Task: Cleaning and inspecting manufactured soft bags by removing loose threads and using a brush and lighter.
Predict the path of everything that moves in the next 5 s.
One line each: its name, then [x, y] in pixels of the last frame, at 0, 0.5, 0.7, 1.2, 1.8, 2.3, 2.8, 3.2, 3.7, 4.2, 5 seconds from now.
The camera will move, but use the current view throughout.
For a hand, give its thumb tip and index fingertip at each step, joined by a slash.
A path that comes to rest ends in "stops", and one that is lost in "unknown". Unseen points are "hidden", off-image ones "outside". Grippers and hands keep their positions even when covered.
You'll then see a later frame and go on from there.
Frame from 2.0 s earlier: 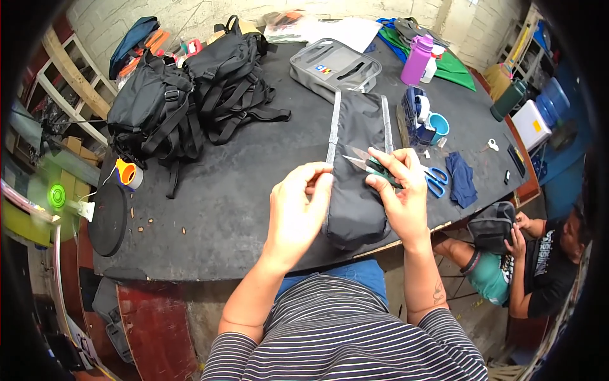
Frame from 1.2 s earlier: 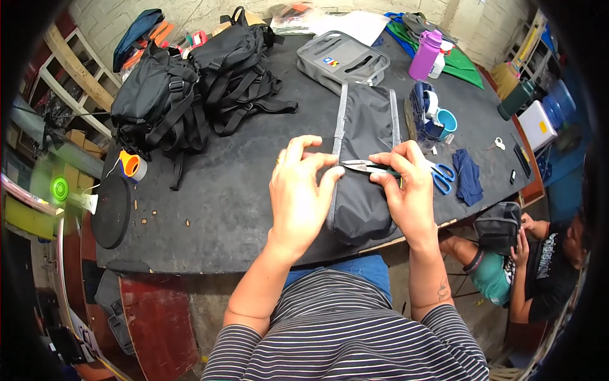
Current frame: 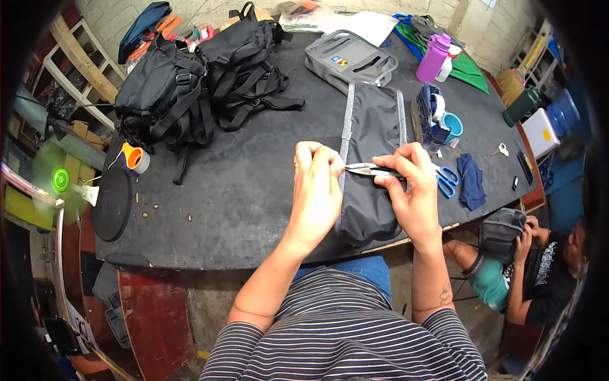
black fabric pouch with gray trim: [372, 163] [373, 162] [374, 164] [375, 167] [363, 149] [356, 149] [356, 150] [356, 150] [359, 150] stops
green-handled thread snips: [374, 170] [379, 164] [408, 156] [423, 178] [406, 191] [391, 191] [363, 137] [371, 155] [372, 159] [358, 172] [377, 162]
left hand: [332, 169]/[335, 165] [332, 162]/[335, 161] [297, 127]/[309, 133] [354, 110]/[348, 115] [341, 115]/[336, 104] [335, 146]/[326, 103] [326, 143]/[321, 107] [336, 162]/[329, 115] [320, 166]/[319, 149] [313, 162]/[316, 162] [306, 159]/[305, 150]
right hand: [379, 179]/[380, 163] [384, 173]/[388, 154] [390, 170]/[415, 143] [392, 189]/[405, 158] [374, 186]/[389, 152] [368, 184]/[389, 146] [365, 150]/[371, 124] [366, 169]/[376, 146] [363, 171]/[380, 151] [356, 183]/[368, 162] [364, 173]/[383, 153]

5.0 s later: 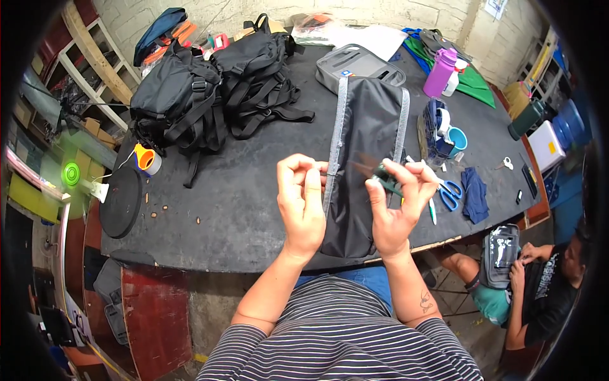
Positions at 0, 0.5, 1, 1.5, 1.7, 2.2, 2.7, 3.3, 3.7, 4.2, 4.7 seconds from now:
green-handled thread snips: [380, 173] [384, 167] [367, 147] [365, 151] [364, 151] [364, 154] [355, 149] [356, 150] [357, 154] [353, 154] [400, 151]
left hand: [313, 168]/[313, 160] [340, 146]/[336, 116] [343, 165]/[332, 115] [342, 166]/[329, 118] [342, 166]/[328, 118] [342, 166]/[329, 119] [331, 154]/[328, 148] [329, 152]/[326, 153] [319, 146]/[317, 148] [324, 149]/[324, 150] [326, 153]/[322, 131]
right hand: [367, 183]/[386, 165] [374, 181]/[393, 151] [368, 159]/[375, 132] [367, 163]/[372, 137] [367, 164]/[372, 139] [363, 164]/[371, 140] [359, 161]/[366, 138] [363, 161]/[365, 142] [360, 162]/[363, 145] [358, 162]/[363, 146] [372, 152]/[401, 125]

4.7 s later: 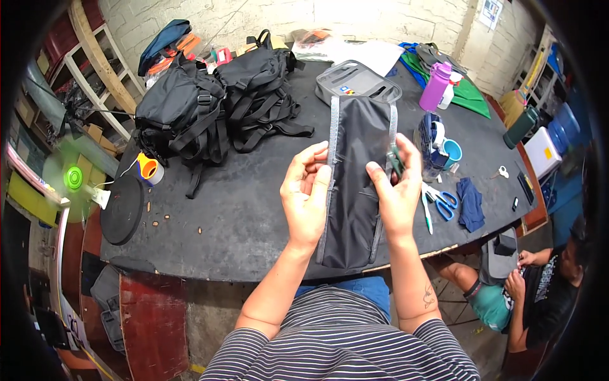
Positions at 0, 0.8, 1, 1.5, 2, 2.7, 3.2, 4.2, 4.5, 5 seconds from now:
black fabric pouch with gray trim: [358, 179] [349, 147] [354, 149] [354, 148] [352, 149] [355, 151] [354, 152] [352, 154] [360, 158] [360, 155]
green-handled thread snips: [396, 163] [370, 188] [364, 192] [365, 193] [366, 193] [362, 184] [359, 180] [426, 184] [420, 197] [420, 198]
yellow lighter: hidden [402, 212] [402, 212] [402, 212] [402, 212] [402, 212] [402, 212] [402, 212] [402, 212] [423, 189]
left hand: [326, 166]/[323, 145] [338, 171]/[330, 129] [343, 176]/[334, 134] [345, 177]/[333, 135] [347, 180]/[335, 138] [348, 176]/[346, 145] [345, 178]/[342, 146] [341, 176]/[333, 140] [346, 178]/[342, 144] [332, 161]/[342, 142]
right hand: [370, 164]/[397, 138] [368, 198]/[372, 179] [367, 202]/[369, 185] [368, 201]/[366, 185] [369, 198]/[366, 187] [367, 194]/[366, 180] [365, 190]/[366, 175] [425, 187]/[429, 177] [408, 204]/[423, 196] [424, 186]/[426, 183]

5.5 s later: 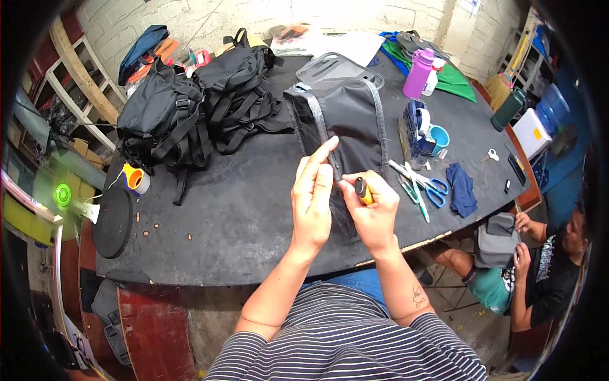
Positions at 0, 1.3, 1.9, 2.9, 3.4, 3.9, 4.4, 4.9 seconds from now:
black fabric pouch with gray trim: [345, 149] [344, 150] [344, 150] [344, 155] [349, 156] stops
yellow lighter: [364, 191] [357, 206] [354, 204] [352, 208] [359, 201] [358, 199] [360, 198] [367, 184]
left hand: [325, 164]/[331, 142] [309, 170]/[321, 145] [307, 171]/[322, 146] [300, 179]/[319, 150] [339, 190]/[330, 151] [342, 192]/[336, 154] [324, 187]/[335, 156] [331, 175]/[331, 153]
right hand: [344, 184]/[349, 177] [341, 198]/[353, 186] [338, 199]/[352, 190] [336, 205]/[350, 197] [341, 194]/[354, 186] [340, 195]/[355, 185] [344, 193]/[357, 185] [360, 186]/[367, 178]

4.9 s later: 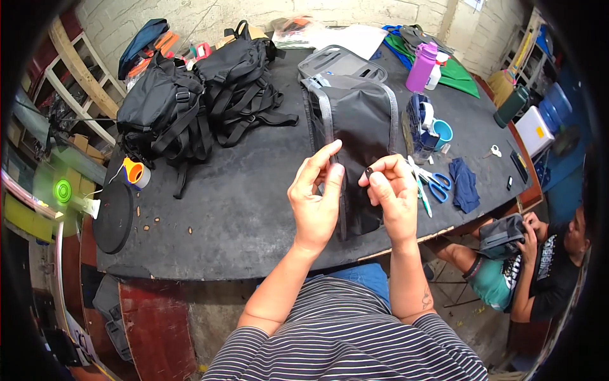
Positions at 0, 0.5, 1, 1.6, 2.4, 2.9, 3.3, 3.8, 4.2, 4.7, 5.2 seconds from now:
black fabric pouch with gray trim: [355, 152] [357, 150] [355, 154] [311, 158] [323, 170] [323, 170] [323, 170] [323, 170] [321, 168] [347, 177] [347, 176]
green-handled thread snips: [412, 184] [412, 184] [412, 184] [412, 184] [412, 184] [411, 180] [409, 182] [393, 187] [406, 180] [392, 157] [354, 155]
yellow lighter: [371, 178] [368, 189] [395, 190] [379, 178] [408, 210] stops
left hand: [334, 169]/[335, 146] [295, 186]/[340, 148] [338, 171]/[336, 146] [329, 230]/[320, 199] [317, 221]/[320, 207] [315, 212]/[319, 199] [339, 214]/[344, 206] [344, 221]/[341, 208] [336, 213]/[336, 202] [317, 181]/[317, 168] [306, 166]/[303, 167]
right hand: [364, 179]/[370, 172] [351, 186]/[368, 172] [372, 184]/[394, 171] [376, 175]/[366, 160] [427, 198]/[429, 191] [417, 192]/[420, 190] [412, 199]/[418, 188] [389, 203]/[398, 190] [386, 185]/[400, 174] [357, 171]/[391, 131] [354, 170]/[358, 143]

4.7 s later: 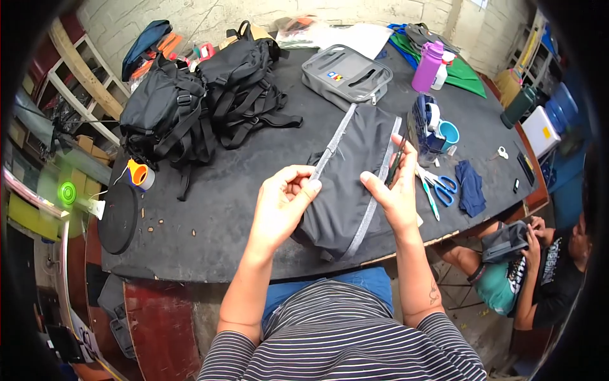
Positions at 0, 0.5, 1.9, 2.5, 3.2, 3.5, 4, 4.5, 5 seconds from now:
green-handled thread snips: [395, 166] [354, 163] [339, 181] [334, 182] [342, 176] [340, 177] [344, 172] [351, 170] [352, 169]
left hand: [320, 186]/[320, 172] [309, 170]/[305, 171] [303, 170]/[305, 169] [303, 169]/[302, 175] [297, 161]/[296, 159] [314, 171]/[306, 155] [314, 170]/[305, 154] [305, 168]/[307, 158] [313, 170]/[312, 167]
right hand: [361, 176]/[396, 134] [357, 175]/[361, 147] [342, 185]/[345, 174] [344, 189]/[345, 176] [349, 185]/[351, 168] [346, 186]/[350, 169] [347, 181]/[352, 164] [351, 180]/[358, 160] [352, 179]/[359, 158]

